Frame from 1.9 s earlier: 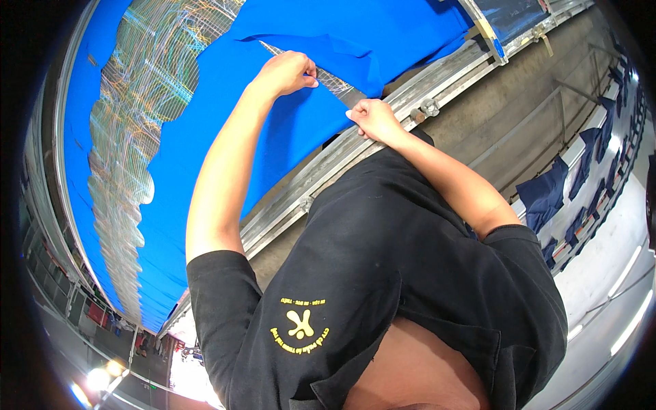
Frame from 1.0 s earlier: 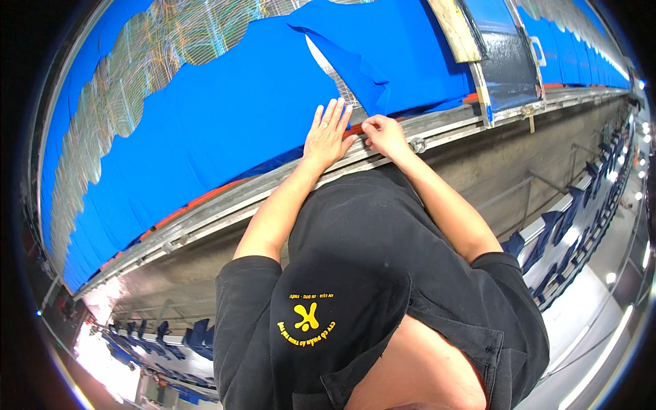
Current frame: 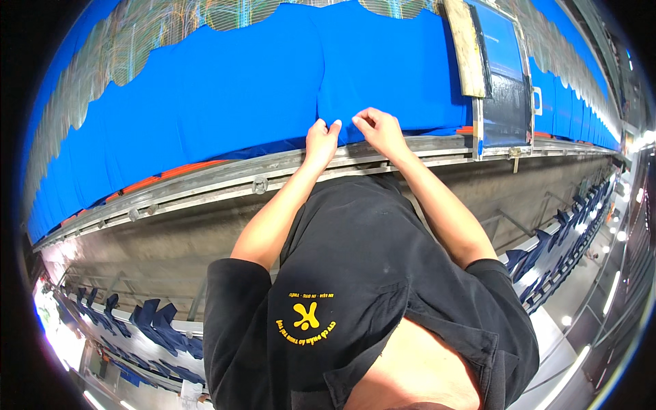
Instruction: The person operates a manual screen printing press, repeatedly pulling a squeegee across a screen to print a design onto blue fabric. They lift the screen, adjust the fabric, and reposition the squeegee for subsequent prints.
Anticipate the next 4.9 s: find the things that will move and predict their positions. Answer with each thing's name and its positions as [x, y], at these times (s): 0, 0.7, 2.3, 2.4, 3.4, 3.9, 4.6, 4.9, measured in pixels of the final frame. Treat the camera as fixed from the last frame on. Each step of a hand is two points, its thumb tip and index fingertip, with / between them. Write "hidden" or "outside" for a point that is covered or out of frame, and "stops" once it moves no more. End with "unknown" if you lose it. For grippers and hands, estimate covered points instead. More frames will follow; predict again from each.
blue fabric panel: [384, 72] [385, 57] [396, 63] [395, 64] [388, 73] [385, 75] [383, 76] [392, 74]
left hand: [339, 121]/[330, 134] [334, 124]/[318, 119] [348, 126]/[346, 125] [341, 127]/[341, 127] [325, 125]/[322, 130] [313, 70]/[307, 78] [307, 12]/[298, 16] [307, 76]/[305, 79]
right hand: [354, 121]/[358, 120] [336, 78]/[344, 86] [348, 75]/[354, 84] [343, 76]/[349, 85] [333, 77]/[334, 49] [334, 135]/[325, 108] [308, 31]/[318, 5] [318, 95]/[322, 63]

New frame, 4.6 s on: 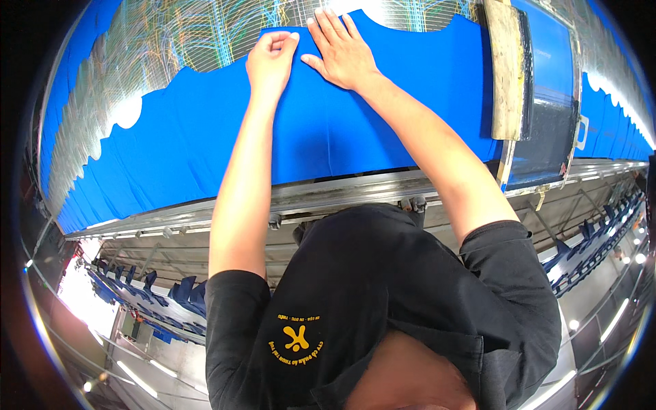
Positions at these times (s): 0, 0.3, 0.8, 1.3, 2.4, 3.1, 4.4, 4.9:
metal screen printing frame with blue mesh: [543, 97] [543, 97] [543, 97] [543, 97] [521, 71] [471, 61] [431, 55] [431, 74]
ink-stained wooden squeegee: [509, 70] [509, 70] [509, 70] [509, 70] [526, 127] [367, 130] [492, 138] [484, 90]
left hand: [297, 36]/[289, 39] [306, 122]/[307, 122] [342, 151]/[346, 148] [456, 79]/[453, 85] [487, 126]/[498, 122] [341, 128]/[371, 151] [410, 154]/[389, 135] [427, 81]/[420, 63]
right hand: [304, 60]/[312, 21] [323, 136]/[326, 98] [417, 184]/[419, 167] [584, 153]/[579, 144] [576, 103]/[573, 97] [555, 88]/[551, 82] [511, 77]/[510, 65] [518, 82]/[510, 72]

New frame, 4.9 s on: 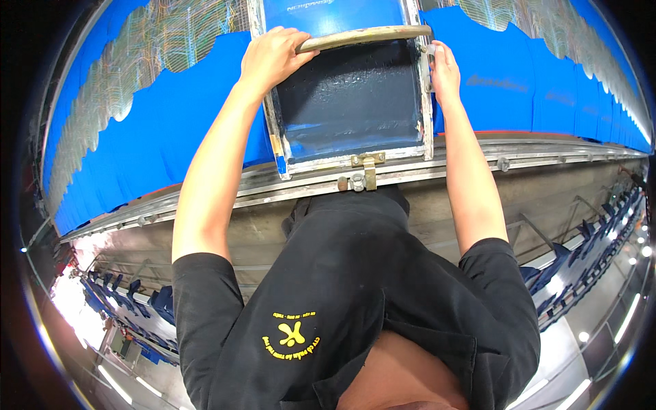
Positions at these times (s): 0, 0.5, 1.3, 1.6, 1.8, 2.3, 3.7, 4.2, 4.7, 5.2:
metal screen printing frame with blue mesh: [345, 59] [342, 48] [342, 48] [342, 48] [342, 48] [342, 48] [342, 48] [342, 48] [344, 49] [280, 55]
ink-stained wooden squeegee: [354, 38] [348, 33] [354, 96] [355, 134] [355, 114] [348, 47] [345, 47] [354, 108] [358, 130] [305, 145]
left hand: [314, 53]/[307, 40] [307, 49]/[288, 45] [314, 113]/[301, 99] [312, 153]/[307, 136] [319, 129]/[300, 116] [317, 59]/[289, 56] [314, 61]/[287, 55] [319, 127]/[300, 114] [338, 145]/[344, 124] [290, 163]/[300, 135]
right hand: [438, 47]/[431, 42] [417, 30]/[436, 17] [398, 101]/[405, 90] [401, 138]/[407, 128] [396, 115]/[412, 108] [384, 48]/[402, 39] [382, 48]/[403, 40] [401, 113]/[407, 101] [431, 50]/[441, 42] [390, 33]/[391, 24]

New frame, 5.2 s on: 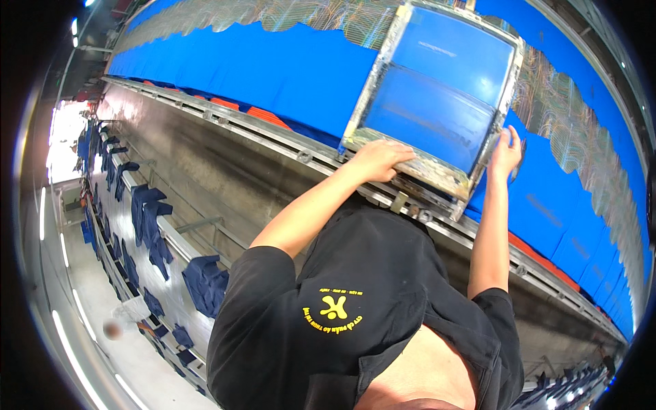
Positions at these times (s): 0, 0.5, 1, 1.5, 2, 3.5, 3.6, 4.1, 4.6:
metal screen printing frame with blue mesh: [439, 94] [362, 60] [369, 64] [374, 68] [369, 66] [312, 31] [308, 33] [295, 30] [307, 26]
ink-stained wooden squeegee: [410, 164] [335, 129] [362, 76] [343, 118] [337, 114] [124, 45] [131, 40] [117, 50] [121, 46]
left hand: [391, 168]/[412, 154] [319, 136]/[339, 122] [344, 79]/[365, 70] [324, 129]/[344, 114] [305, 117]/[321, 103] [166, 23]/[159, 41] [166, 25]/[159, 42] [142, 43]/[136, 60] [155, 26]/[147, 44]
right hand: [504, 132]/[507, 127] [440, 96]/[445, 97] [447, 94]/[438, 94] [449, 94]/[439, 93] [443, 84]/[437, 91] [183, 99]/[200, 67] [185, 98]/[207, 67] [335, 122]/[342, 105] [332, 120]/[338, 99]

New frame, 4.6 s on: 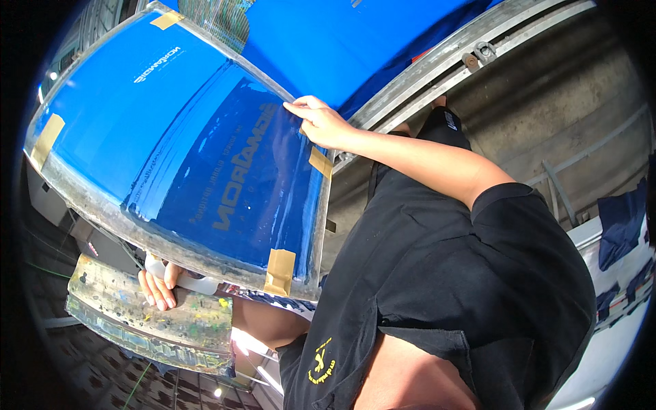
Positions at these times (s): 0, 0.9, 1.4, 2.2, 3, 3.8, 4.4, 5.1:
metal screen printing frame with blue mesh: [184, 138] [187, 147] [171, 165] [239, 90] [289, 40] [303, 43] [305, 56] [296, 46]
ink-stained wooden squeegee: [150, 316] [152, 316] [139, 270] [188, 248] [214, 226] [215, 127] [264, 65] [324, 127]
left hand: [145, 288]/[155, 295] [145, 290]/[154, 298] [140, 279]/[151, 268] [179, 254]/[199, 257] [199, 239]/[215, 229] [218, 148]/[217, 138] [266, 77]/[255, 67] [319, 143]/[313, 124]
right hand: [306, 118]/[284, 104] [300, 116]/[292, 110] [240, 288]/[161, 226] [278, 68]/[264, 24] outside outside outside outside

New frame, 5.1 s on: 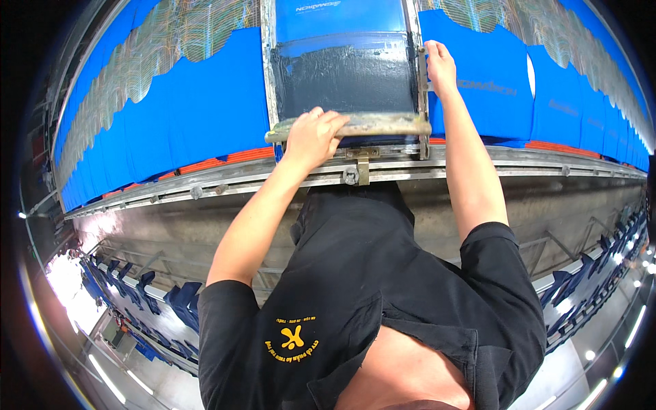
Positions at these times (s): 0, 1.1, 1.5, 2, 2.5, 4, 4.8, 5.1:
ink-stained wooden squeegee: [351, 127] [341, 50] [344, 68] [350, 128] [349, 52] [348, 50] [352, 131] [358, 126]
left hand: [333, 137]/[344, 119] [310, 62]/[295, 51] [311, 85]/[296, 71] [317, 142]/[303, 123] [323, 65]/[297, 58] [322, 61]/[292, 59] [318, 149]/[303, 132] [337, 140]/[347, 121]
right hand: [429, 41]/[424, 43] [369, 60]/[382, 49] [376, 78]/[382, 68] [391, 132]/[398, 122] [380, 53]/[394, 43] [378, 53]/[398, 45] [391, 133]/[403, 115] [432, 49]/[439, 46]

